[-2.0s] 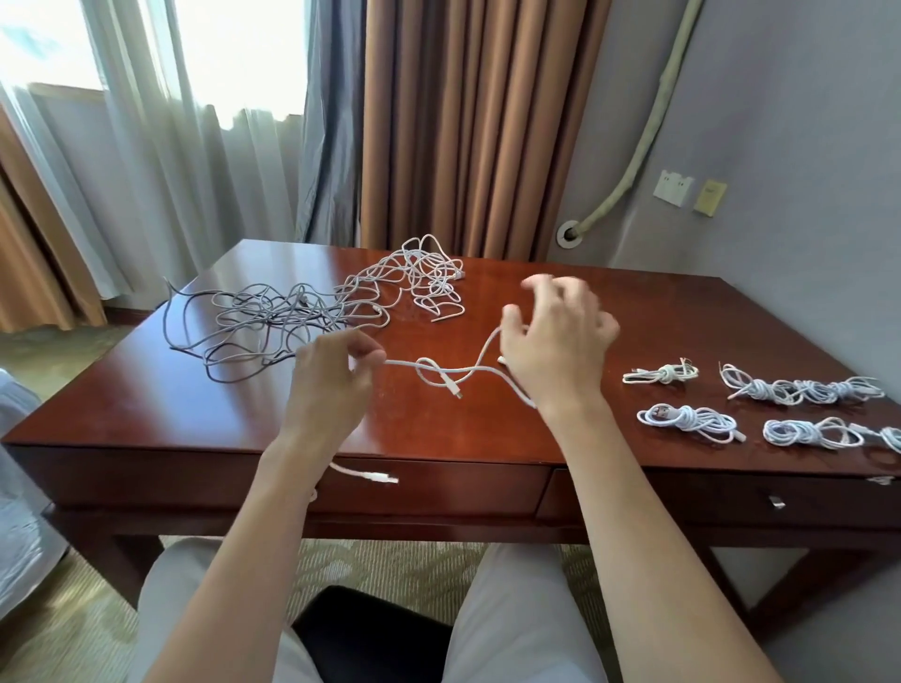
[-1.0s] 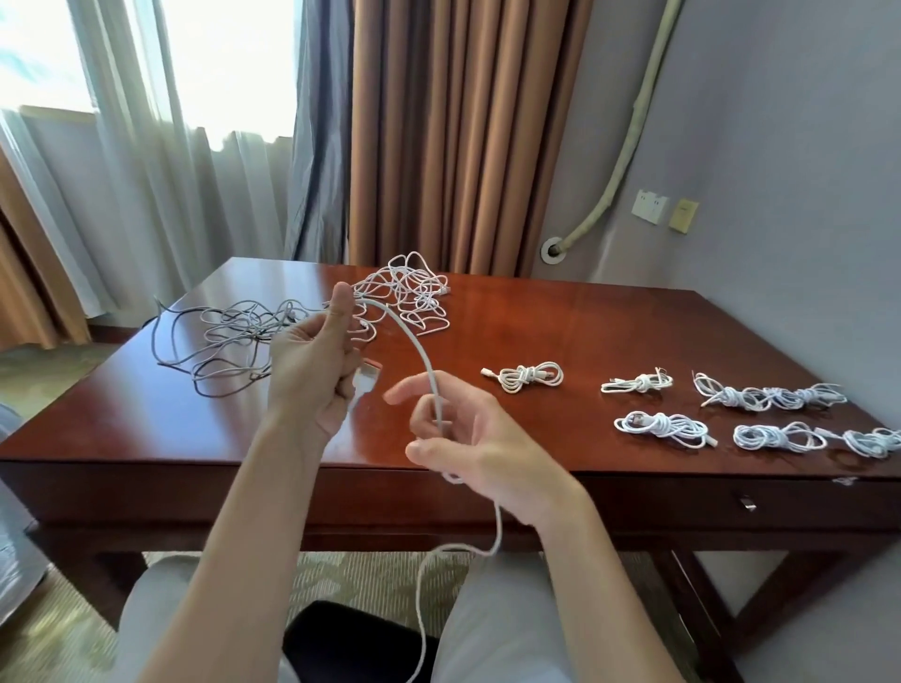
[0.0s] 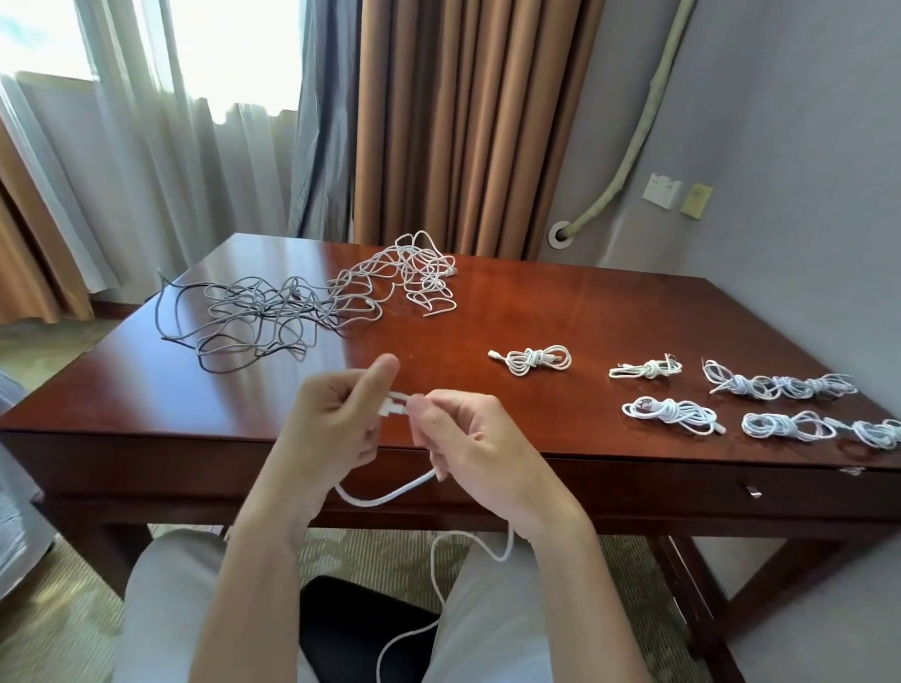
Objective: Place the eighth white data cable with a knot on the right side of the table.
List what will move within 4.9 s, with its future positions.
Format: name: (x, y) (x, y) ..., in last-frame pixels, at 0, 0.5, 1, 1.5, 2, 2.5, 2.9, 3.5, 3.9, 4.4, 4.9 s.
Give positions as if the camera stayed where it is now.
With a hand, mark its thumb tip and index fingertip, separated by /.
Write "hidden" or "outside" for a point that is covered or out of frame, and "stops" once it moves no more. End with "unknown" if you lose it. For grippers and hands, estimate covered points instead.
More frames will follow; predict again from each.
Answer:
white data cable: (405, 451) (453, 505) (438, 442) (427, 423) (407, 402) (423, 398) (428, 470) (419, 501) (407, 470) (415, 484) (413, 467)
left hand: (389, 355)/(372, 418) (449, 355)/(420, 443) (404, 363)/(381, 408) (397, 359)/(375, 382) (357, 367)/(335, 402) (387, 392)/(377, 435) (412, 373)/(422, 458) (432, 403)/(423, 468) (404, 389)/(423, 443) (437, 394)/(392, 450) (434, 383)/(378, 446)
right hand: (405, 393)/(424, 452) (422, 426)/(433, 469) (448, 383)/(468, 442) (446, 389)/(447, 431) (439, 417)/(436, 432) (454, 394)/(437, 419) (433, 429)/(419, 462) (400, 459)/(408, 495) (420, 402)/(434, 463) (429, 416)/(462, 471) (432, 413)/(440, 455)

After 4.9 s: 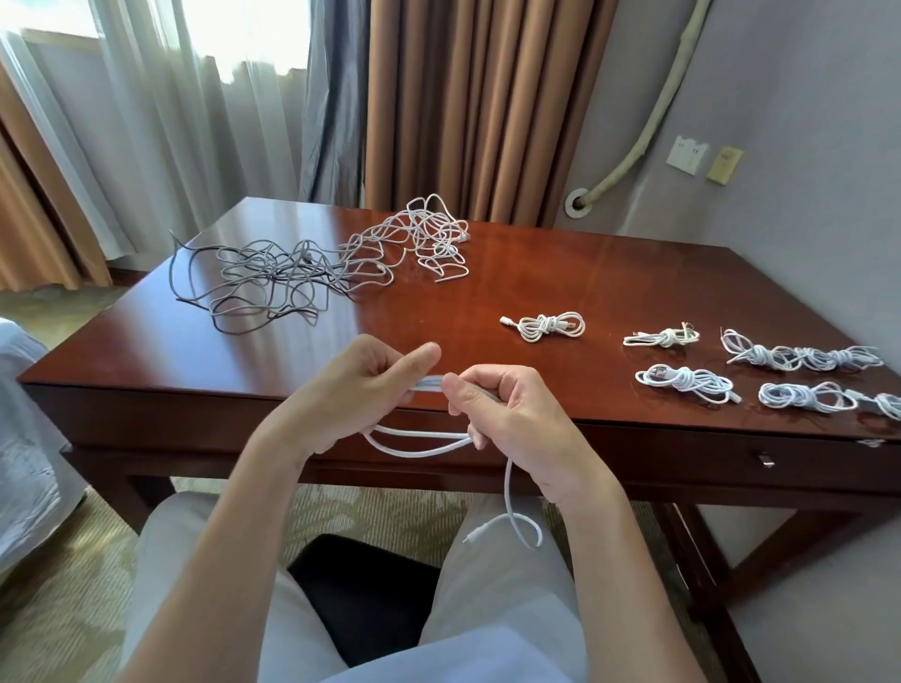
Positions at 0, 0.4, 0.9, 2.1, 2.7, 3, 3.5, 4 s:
white data cable: (422, 423) (439, 396) (439, 399) (442, 407) (448, 419) (445, 413) (439, 406) (443, 417)
left hand: (444, 341)/(388, 402) (416, 326)/(384, 377) (403, 341)/(369, 392) (409, 330)/(434, 388) (436, 374)/(429, 409) (428, 364)/(423, 396) (415, 353)/(414, 387) (430, 373)/(414, 410)
right hand: (442, 370)/(449, 411) (485, 334)/(481, 387) (480, 337)/(484, 391) (479, 364)/(482, 377) (470, 371)/(470, 382) (458, 389)/(456, 383) (462, 391)/(469, 362) (523, 356)/(501, 374)

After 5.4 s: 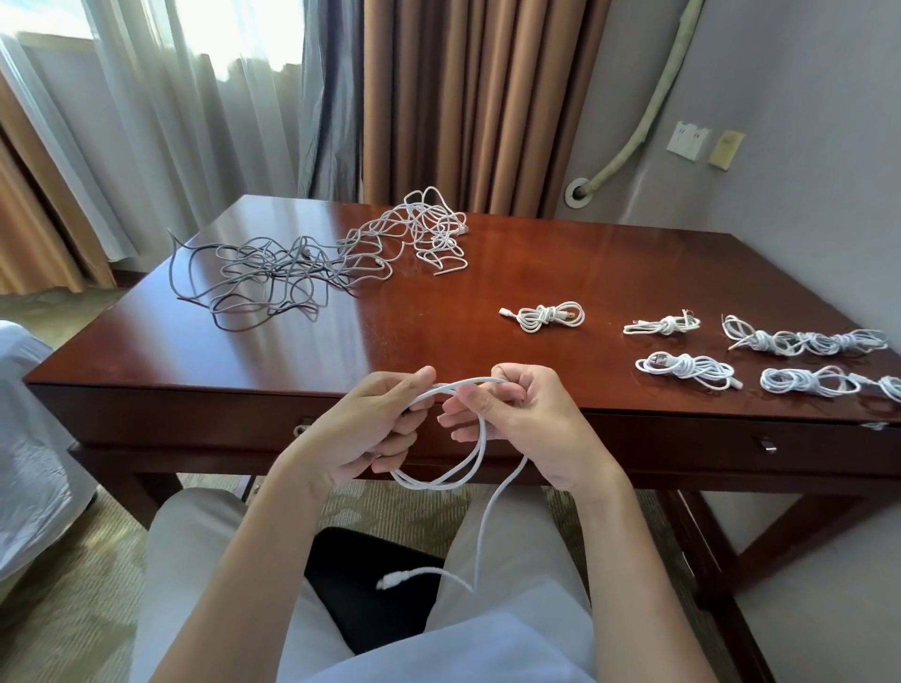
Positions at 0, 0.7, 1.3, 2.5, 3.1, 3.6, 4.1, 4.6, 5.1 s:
white data cable: (443, 434) (441, 427) (438, 428) (452, 422) (444, 430) (417, 384) (420, 386) (426, 429) (401, 364)
left hand: (438, 369)/(414, 412) (431, 377)/(424, 420) (434, 361)/(399, 399) (448, 372)/(417, 428) (445, 368)/(406, 446) (391, 327)/(387, 386) (413, 318)/(412, 404) (423, 370)/(398, 420) (375, 315)/(382, 395)
right hand: (457, 383)/(485, 400) (470, 371)/(451, 389) (455, 368)/(447, 394) (423, 470)/(438, 465) (464, 333)/(474, 396) (398, 423)/(404, 435) (435, 387)/(425, 392) (398, 409)/(417, 408) (400, 431)/(392, 420)

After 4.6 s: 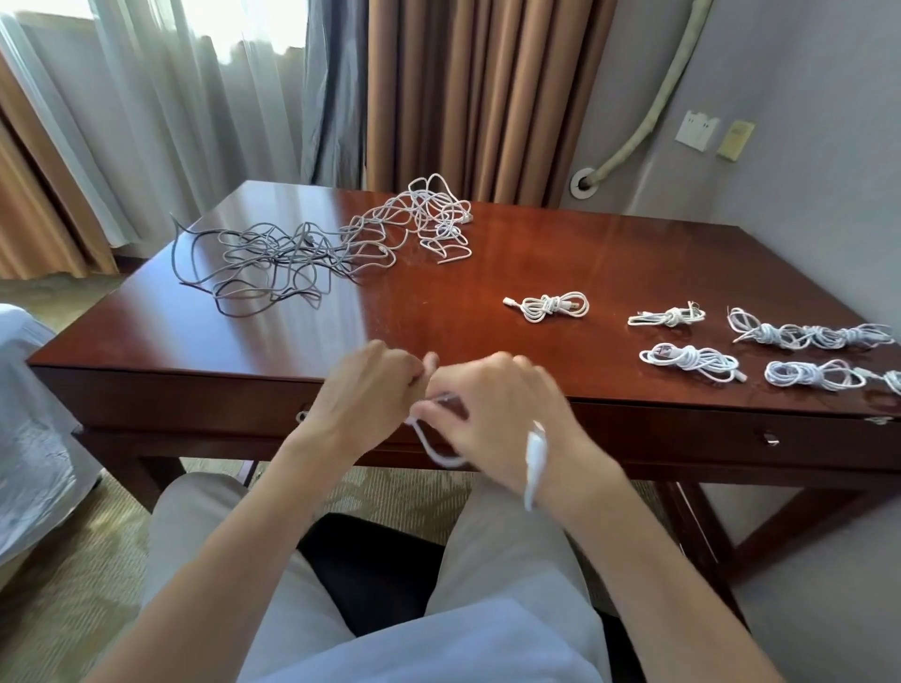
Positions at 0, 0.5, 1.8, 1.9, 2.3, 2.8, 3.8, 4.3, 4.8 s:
white data cable: (429, 415) (405, 350) (430, 426) (434, 414) (418, 374) (428, 419) (409, 399) stops
left hand: (427, 357)/(401, 407) (379, 301)/(386, 381) (444, 356)/(397, 420) (430, 343)/(421, 419) (411, 329)/(420, 364) (440, 361)/(382, 427) (397, 370)/(406, 416) (396, 385)/(387, 426) (401, 379)/(403, 428)
right hand: (402, 395)/(421, 395) (403, 417)/(395, 407) (438, 386)/(435, 379) (457, 376)/(442, 369) (397, 433)/(397, 453) (440, 370)/(457, 399) (453, 386)/(445, 393) (470, 403)/(450, 433) (450, 400)/(447, 370)

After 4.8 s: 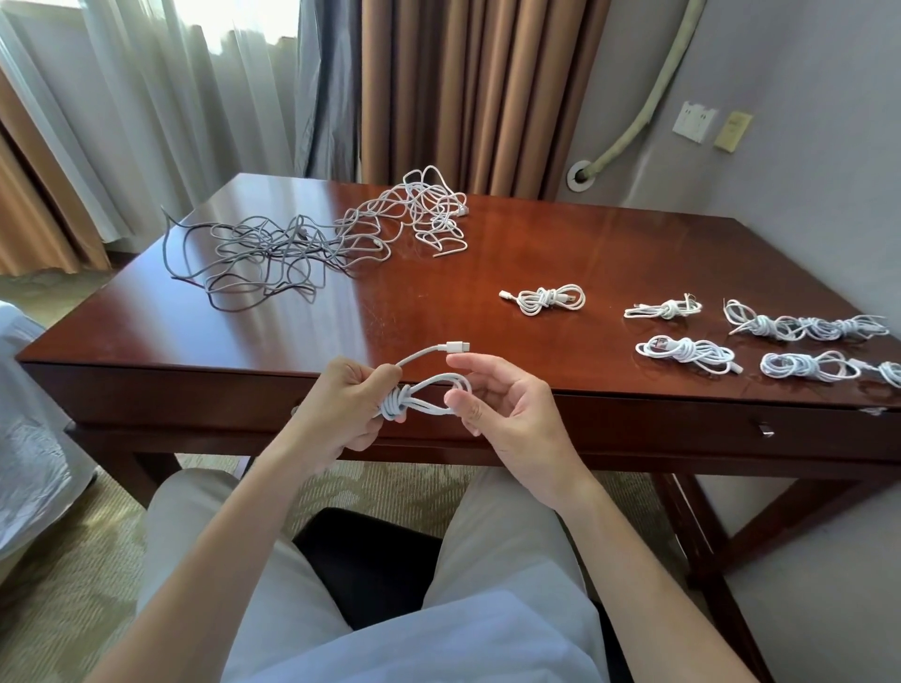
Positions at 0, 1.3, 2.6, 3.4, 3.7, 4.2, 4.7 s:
white data cable: (405, 397) (410, 426) (415, 431) (435, 404) (434, 406) (421, 414) (415, 422)
left hand: (396, 373)/(398, 422) (425, 377)/(390, 430) (427, 353)/(385, 430) (434, 387)/(441, 403) (434, 389)/(446, 401) (423, 387)/(430, 391) (422, 395)/(446, 402)
right hand: (445, 394)/(443, 363) (489, 350)/(473, 352) (405, 402)/(423, 411) (478, 363)/(451, 389) (475, 363)/(471, 402) (448, 373)/(443, 391) (445, 372)/(444, 395)

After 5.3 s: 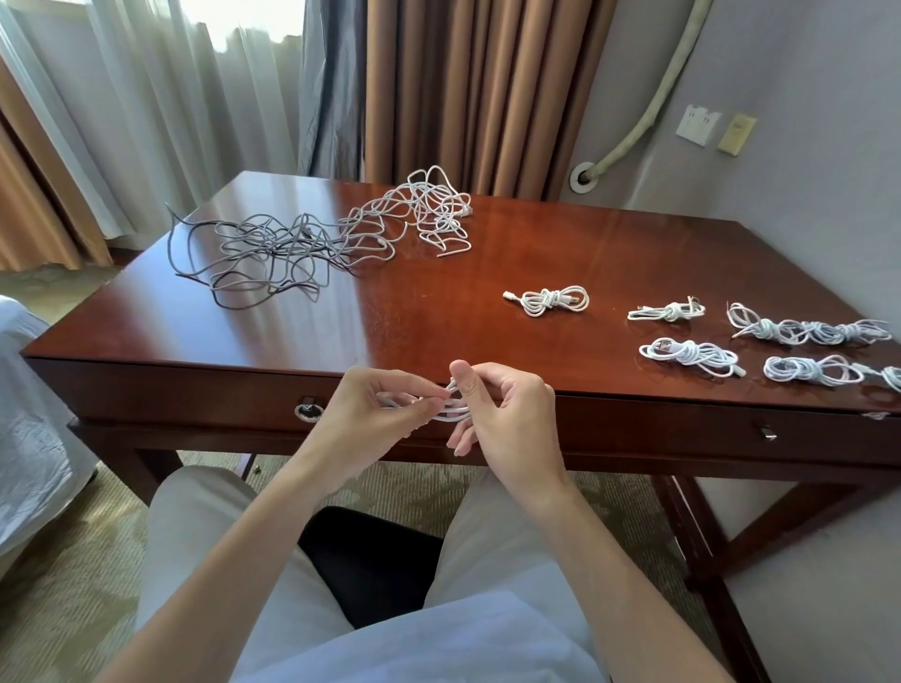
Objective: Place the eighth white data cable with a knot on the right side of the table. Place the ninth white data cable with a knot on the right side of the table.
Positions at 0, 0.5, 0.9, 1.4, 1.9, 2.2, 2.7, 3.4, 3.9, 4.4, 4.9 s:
white data cable: (436, 406) (407, 398) (427, 384) (504, 366) (522, 372) (534, 353) (563, 332) (557, 327) stops
white data cable: (260, 279) (260, 279) (260, 279) (260, 279) (260, 279) (260, 279) (260, 279) (260, 279) (260, 279) (297, 282) (364, 311)
left hand: (445, 405)/(450, 398) (439, 398)/(433, 382) (457, 390)/(457, 377) (502, 361)/(506, 354) (509, 378)/(511, 371) (520, 362)/(537, 346) (550, 345)/(554, 328) (497, 292)/(500, 295) (362, 280)/(363, 277) (338, 303)/(352, 293) (320, 268)/(316, 258)
right hand: (459, 360)/(450, 387) (439, 396)/(431, 383) (481, 379)/(462, 378) (508, 336)/(509, 342) (543, 341)/(540, 354) (557, 341)/(561, 344) (597, 337)/(595, 332) (565, 300)/(551, 302) (393, 291)/(393, 285) (316, 261)/(321, 261) (414, 272)/(409, 277)

